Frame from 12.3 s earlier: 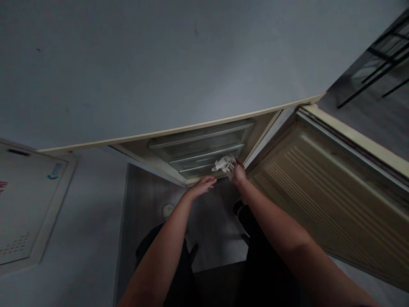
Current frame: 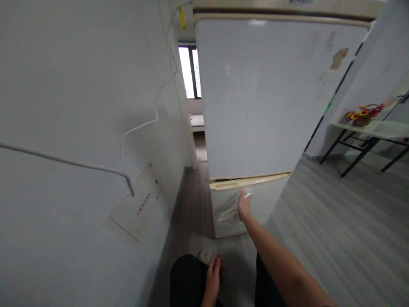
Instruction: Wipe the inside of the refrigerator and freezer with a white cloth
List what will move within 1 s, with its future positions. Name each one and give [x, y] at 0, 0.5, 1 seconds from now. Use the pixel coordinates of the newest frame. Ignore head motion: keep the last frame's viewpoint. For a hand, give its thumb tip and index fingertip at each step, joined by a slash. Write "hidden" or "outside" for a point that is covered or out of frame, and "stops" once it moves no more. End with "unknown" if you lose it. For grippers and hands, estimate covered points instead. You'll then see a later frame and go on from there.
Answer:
white cloth: [233, 210] [244, 221] [267, 255]
left hand: [217, 257]/[220, 256] [232, 260]/[228, 256] [267, 262]/[263, 251]
right hand: [243, 191]/[250, 194] [242, 208]/[238, 209] [277, 250]/[270, 248]

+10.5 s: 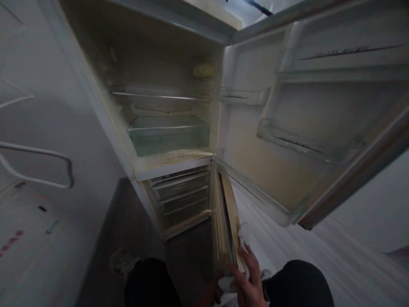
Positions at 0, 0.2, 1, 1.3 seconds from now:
white cloth: [243, 247] [267, 272] [280, 266] [277, 260]
small lower freezer door: [226, 223] [242, 222] [249, 217] [249, 217]
right hand: [237, 277]/[226, 268] [267, 268]/[266, 255] [294, 248]/[291, 247] [295, 250]/[305, 242]

